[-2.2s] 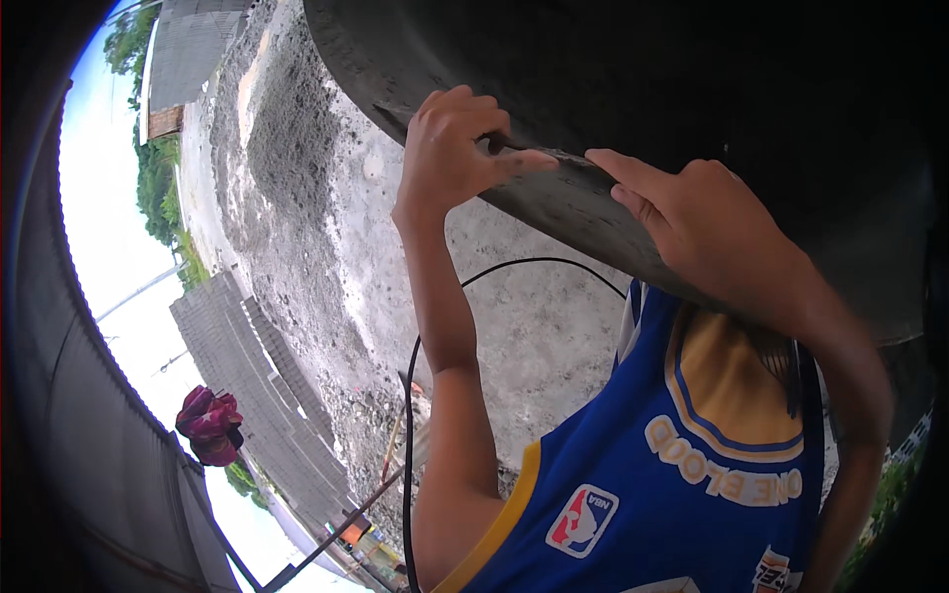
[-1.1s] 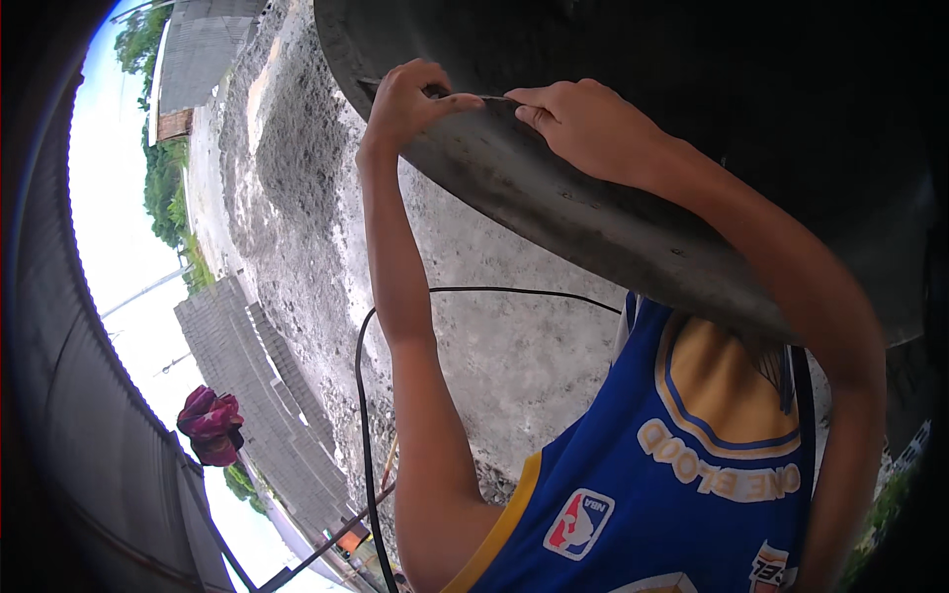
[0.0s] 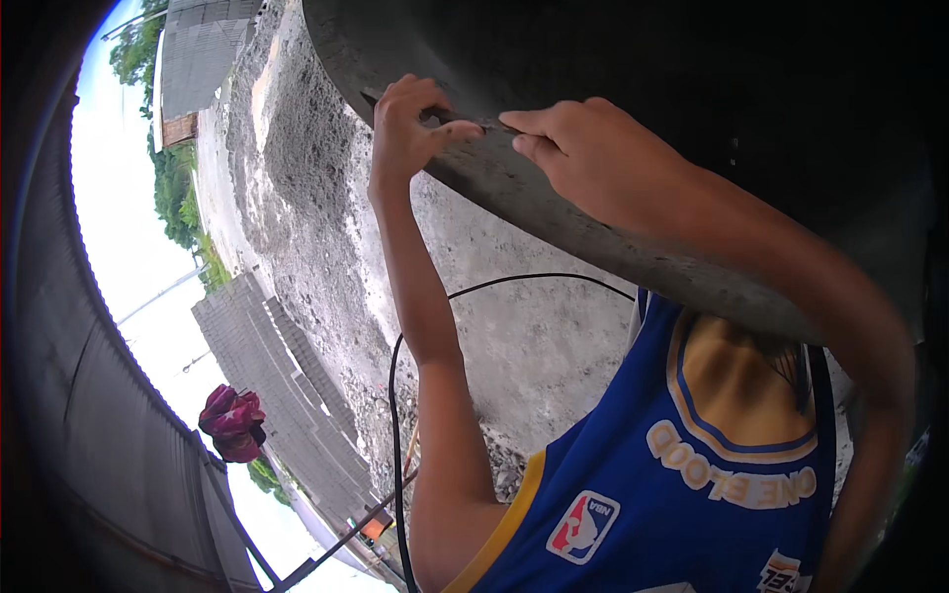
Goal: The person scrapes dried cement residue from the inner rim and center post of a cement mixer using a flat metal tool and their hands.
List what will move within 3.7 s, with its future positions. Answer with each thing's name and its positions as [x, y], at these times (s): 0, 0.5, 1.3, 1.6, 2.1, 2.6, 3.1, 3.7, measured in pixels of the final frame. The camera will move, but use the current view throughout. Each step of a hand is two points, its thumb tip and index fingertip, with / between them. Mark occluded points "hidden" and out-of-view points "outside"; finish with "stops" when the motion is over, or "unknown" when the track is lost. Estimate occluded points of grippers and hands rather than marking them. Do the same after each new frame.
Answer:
flat metal scraping bar: [492, 126] [552, 126] [626, 194] [525, 141] [511, 146] [574, 144] [497, 117] [504, 153]
left hand: [485, 137]/[443, 113] [528, 133]/[479, 116] [600, 194]/[534, 167] [505, 145]/[462, 126] [479, 156]/[441, 123] [483, 138]/[467, 105] [439, 109]/[431, 94] [434, 123]/[436, 107]
right hand: [534, 143]/[521, 131] [609, 167]/[593, 139] [678, 241]/[679, 210] [553, 175]/[566, 153] [565, 193]/[570, 169] [683, 228]/[688, 201] [577, 178]/[585, 157] [594, 216]/[597, 190]

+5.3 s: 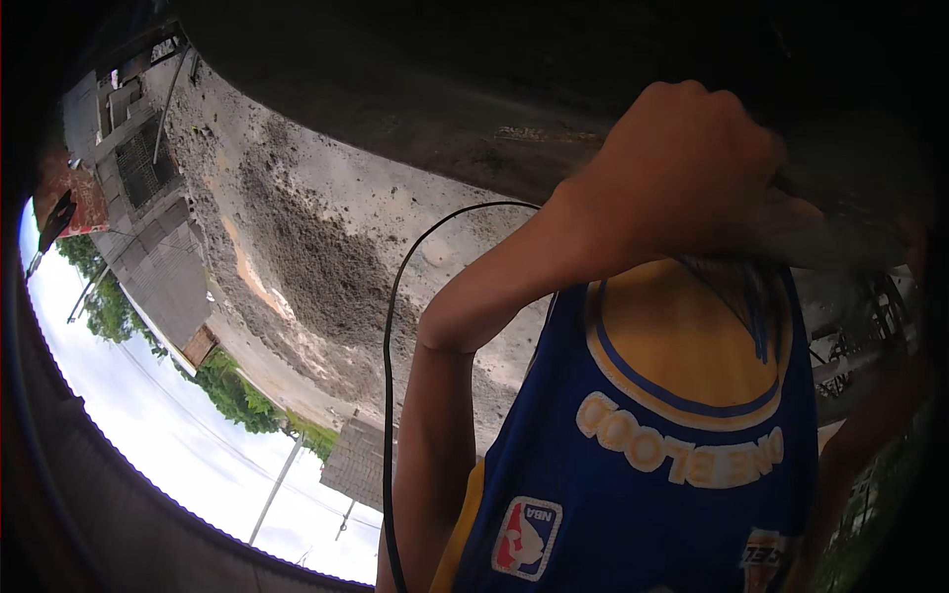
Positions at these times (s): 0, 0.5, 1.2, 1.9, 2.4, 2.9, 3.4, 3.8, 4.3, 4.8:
flat metal scraping bar: [830, 216] [642, 4] outside [359, 5] hidden hidden outside outside outside hidden
left hand: [775, 200]/[703, 157] [662, 58]/[590, 48] outside/[487, 6] [396, 10]/[473, 51] outside unknown

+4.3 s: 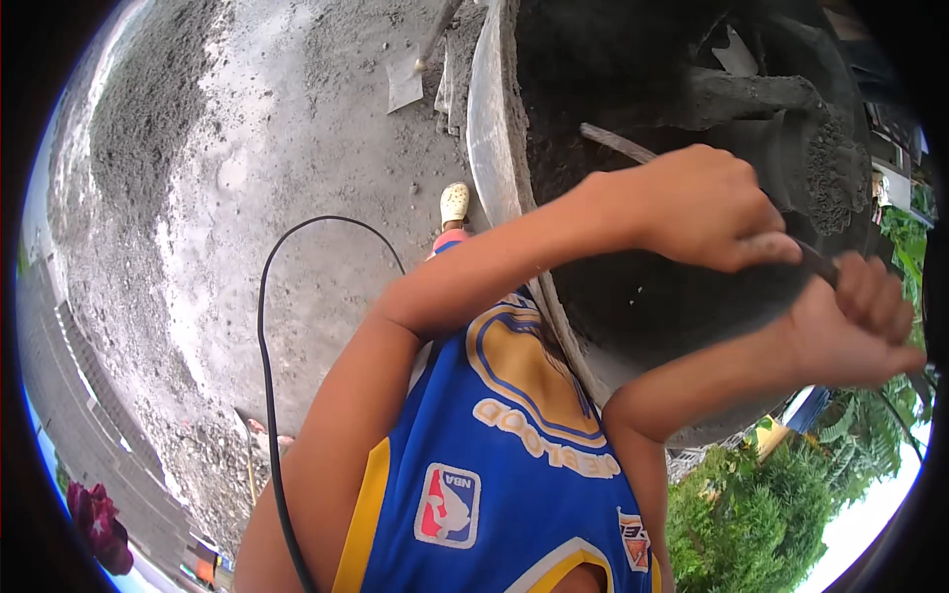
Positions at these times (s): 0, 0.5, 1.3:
flat metal scraping bar: [789, 245] [825, 295] [761, 275]
left hand: [789, 261]/[741, 238] [816, 272]/[740, 246] [747, 216]/[676, 239]

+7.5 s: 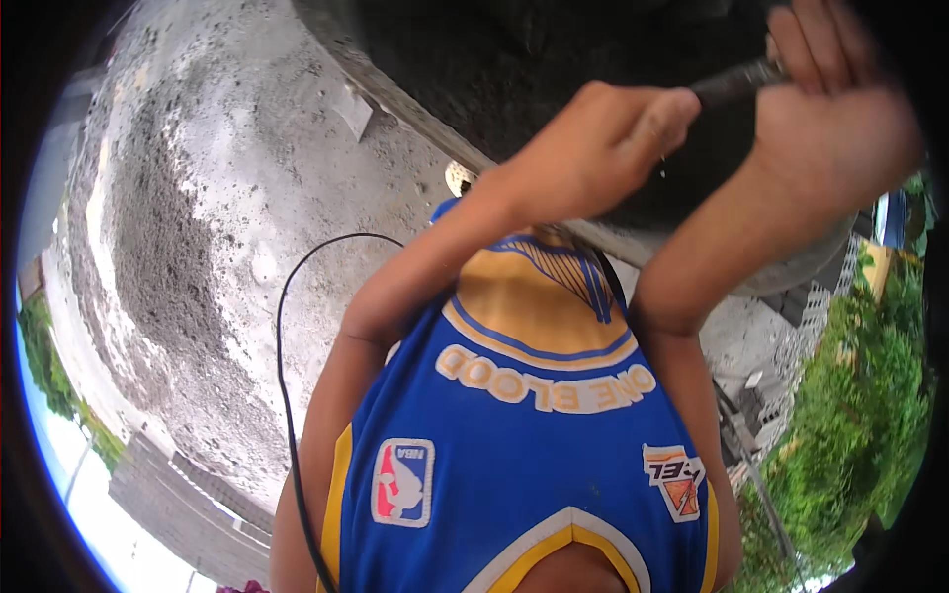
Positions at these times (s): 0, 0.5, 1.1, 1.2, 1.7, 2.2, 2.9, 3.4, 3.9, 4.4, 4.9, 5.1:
flat metal scraping bar: [715, 90] [587, 65] outside outside outside outside [415, 24] outside outside [410, 19] outside outside
left hand: [695, 108]/[655, 151] [566, 74]/[511, 91] [537, 6]/[506, 80] outside/[522, 68] [323, 12]/[352, 14] [303, 8]/[290, 2] [494, 79]/[473, 82] [511, 73]/[496, 32] [570, 81]/[560, 36] [576, 73]/[578, 51] [608, 118]/[617, 87] [596, 113]/[605, 83]

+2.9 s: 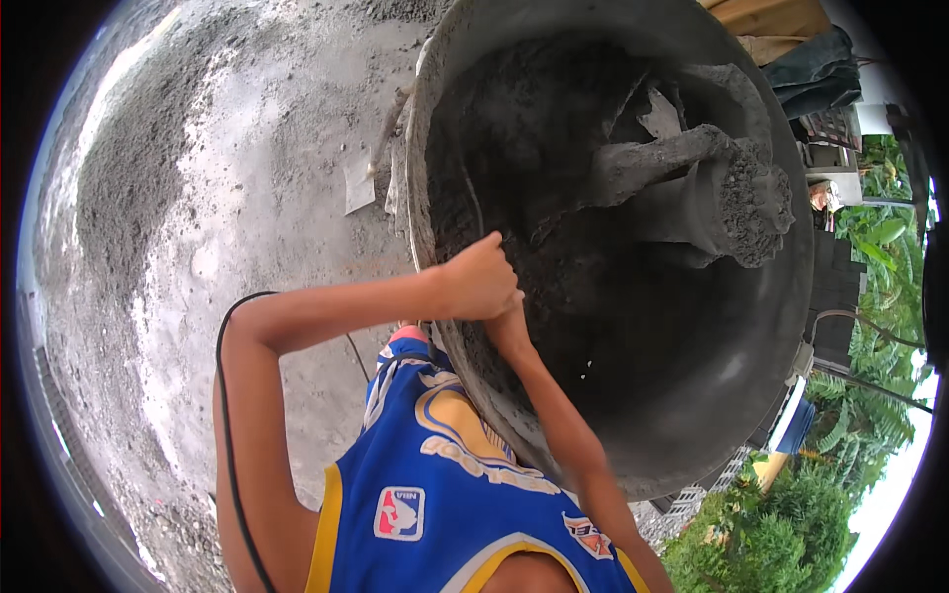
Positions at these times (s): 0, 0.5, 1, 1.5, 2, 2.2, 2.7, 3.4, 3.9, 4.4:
flat metal scraping bar: [472, 193] [540, 160] [666, 199] [474, 195] [512, 173] [648, 244] [458, 202] [694, 276] [535, 172] [719, 439]
left hand: [506, 293]/[488, 284] [527, 321]/[534, 278] [565, 362]/[578, 325] [574, 372]/[584, 357] [577, 417]/[593, 402] [572, 413]/[588, 396] [579, 421]/[598, 410] [583, 435]/[592, 420] [559, 445]/[583, 450] [562, 403]/[611, 368]
right hand: [483, 283]/[479, 273] [485, 276]/[484, 267] [502, 275]/[506, 267] [491, 277]/[492, 286] [514, 254]/[503, 288] [526, 269]/[519, 292] [484, 269]/[493, 296] [588, 304]/[564, 317] [558, 266]/[562, 305] [681, 409]/[657, 441]

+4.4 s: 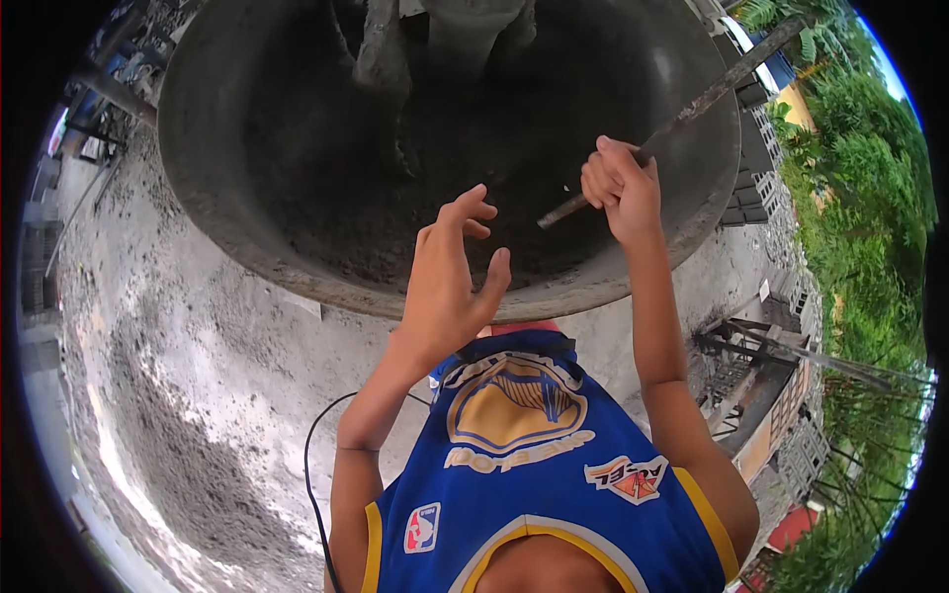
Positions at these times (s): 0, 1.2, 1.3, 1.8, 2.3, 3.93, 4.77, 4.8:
flat metal scraping bar: [676, 122] [778, 166] [764, 130] [734, 35] [615, 6] [580, 37] [567, 7] [563, 7]
left hand: [502, 258]/[483, 192] [751, 253]/[750, 251] [749, 220]/[749, 216] [742, 96]/[735, 83] [597, 6]/[617, 11] [544, 15]/[571, 25] [570, 11]/[582, 9] [571, 9]/[585, 9]
right hand: [608, 142]/[632, 189] [788, 241]/[787, 218] [786, 208]/[788, 178] [742, 61]/[730, 35] [655, 37]/[636, 14] [620, 4]/[585, 21] [600, 28]/[585, 20] [602, 24]/[587, 16]

